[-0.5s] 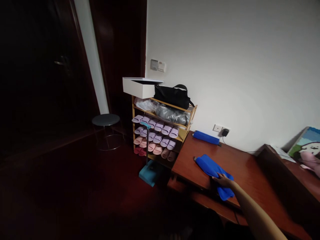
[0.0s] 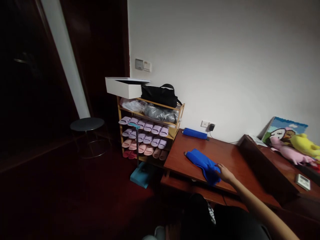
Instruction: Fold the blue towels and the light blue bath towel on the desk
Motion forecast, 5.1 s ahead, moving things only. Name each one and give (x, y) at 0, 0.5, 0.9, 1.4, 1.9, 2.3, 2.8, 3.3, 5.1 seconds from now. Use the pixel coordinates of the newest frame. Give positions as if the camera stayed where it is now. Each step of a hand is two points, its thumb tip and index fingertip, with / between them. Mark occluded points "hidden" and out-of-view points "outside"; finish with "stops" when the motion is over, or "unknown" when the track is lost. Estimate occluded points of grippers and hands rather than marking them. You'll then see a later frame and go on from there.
blue towel: (205, 165) (207, 165) (204, 164) (208, 165) (214, 167) (212, 168) (214, 170) (215, 169) (226, 140)
right hand: (216, 170)/(215, 165) (223, 167)/(220, 166) (211, 162)/(209, 160) (224, 169)/(223, 166) (243, 176)/(241, 176) (230, 172)/(227, 169) (227, 172)/(225, 168) (228, 167)/(226, 167) (263, 138)/(264, 140)

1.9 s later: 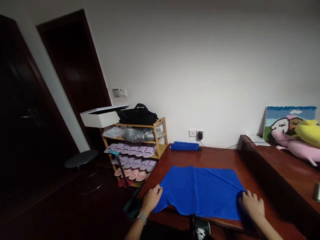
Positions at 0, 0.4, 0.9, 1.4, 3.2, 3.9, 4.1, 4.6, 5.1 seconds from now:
blue towel: (200, 191) (200, 191) (202, 194) (201, 194) (203, 155) (203, 179) (202, 183) (201, 185) (200, 189)
left hand: (160, 188)/(160, 192) (172, 176)/(173, 173) (179, 184)/(182, 175) (169, 179)/(172, 178) (160, 135)/(158, 136) (156, 187)/(159, 182) (150, 195)/(156, 191) (150, 197)/(151, 197) (168, 167)/(168, 164)
right hand: (242, 198)/(242, 196) (224, 194)/(222, 189) (220, 194)/(220, 187) (221, 186)/(220, 186) (249, 143)/(254, 144) (256, 209)/(253, 206) (263, 221)/(257, 213) (252, 198)/(248, 195) (226, 175)/(227, 169)

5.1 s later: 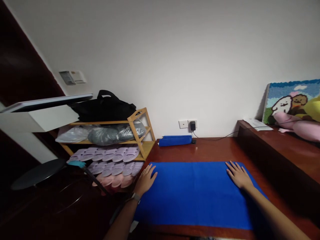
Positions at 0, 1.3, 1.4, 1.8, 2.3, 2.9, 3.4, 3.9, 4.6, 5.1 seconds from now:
blue towel: (198, 193) (204, 192) (204, 192) (198, 191) (196, 192) (170, 199) (167, 198) (165, 195) (144, 196) outside
left hand: (155, 173)/(155, 167) (165, 167)/(165, 161) (184, 173)/(186, 169) (285, 235)/(279, 227) (249, 211)/(248, 204) (138, 208)/(137, 211) (122, 227)/(123, 228) (123, 221)/(125, 221) (90, 185)/(93, 184) (97, 168)/(89, 170)
right hand: (227, 171)/(226, 163) (242, 168)/(241, 162) (242, 168)/(241, 162) (248, 165)/(243, 163) (245, 164)/(244, 163) (162, 155)/(160, 154) (149, 167)/(146, 168) (148, 167)/(147, 166) (181, 147)/(184, 142) (232, 163)/(227, 153)

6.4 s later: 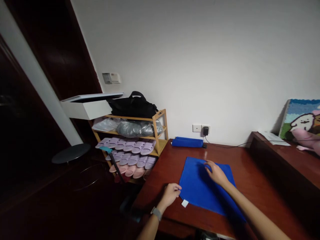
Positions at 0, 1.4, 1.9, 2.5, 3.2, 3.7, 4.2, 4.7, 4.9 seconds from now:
blue towel: (208, 187) (207, 188) (207, 191) (207, 194) (206, 197) stops
left hand: (185, 190)/(184, 189) (219, 205)/(222, 198) (189, 201)/(186, 187) (194, 199)/(190, 185) (191, 190)/(186, 178) (203, 185)/(199, 174) (198, 171)/(195, 164) (191, 169)/(189, 162) (205, 172)/(202, 164)
right hand: (206, 163)/(203, 160) (232, 223)/(232, 206) (233, 227)/(234, 208) (226, 196)/(228, 186) (227, 193)/(228, 185) (221, 177)/(224, 171) stops

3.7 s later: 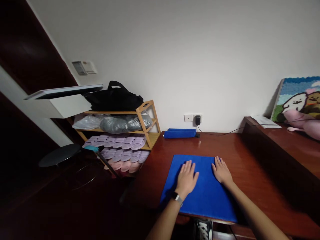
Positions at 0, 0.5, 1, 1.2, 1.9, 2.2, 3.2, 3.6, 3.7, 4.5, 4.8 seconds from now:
left hand: (194, 174)/(190, 164) (190, 161)/(187, 154) (182, 159)/(180, 153) (196, 161)/(194, 154) (182, 165)/(179, 157) (182, 165)/(179, 157) (212, 169)/(208, 160) (184, 162)/(181, 155) (184, 162)/(181, 155) (206, 166)/(203, 158) (182, 163)/(178, 155)

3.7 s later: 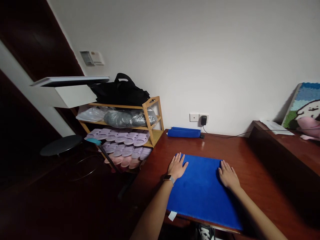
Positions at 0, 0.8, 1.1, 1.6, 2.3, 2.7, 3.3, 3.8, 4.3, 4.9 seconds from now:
blue towel: (203, 188) (202, 187) (201, 188) (203, 188) (201, 187) (200, 185) (199, 185) (200, 185) (197, 184) (199, 186)
left hand: (188, 162)/(184, 155) (211, 168)/(208, 160) (185, 163)/(181, 155) (189, 163)/(187, 154) (186, 174)/(181, 165) (186, 174)/(182, 164) (209, 186)/(205, 173) unknown

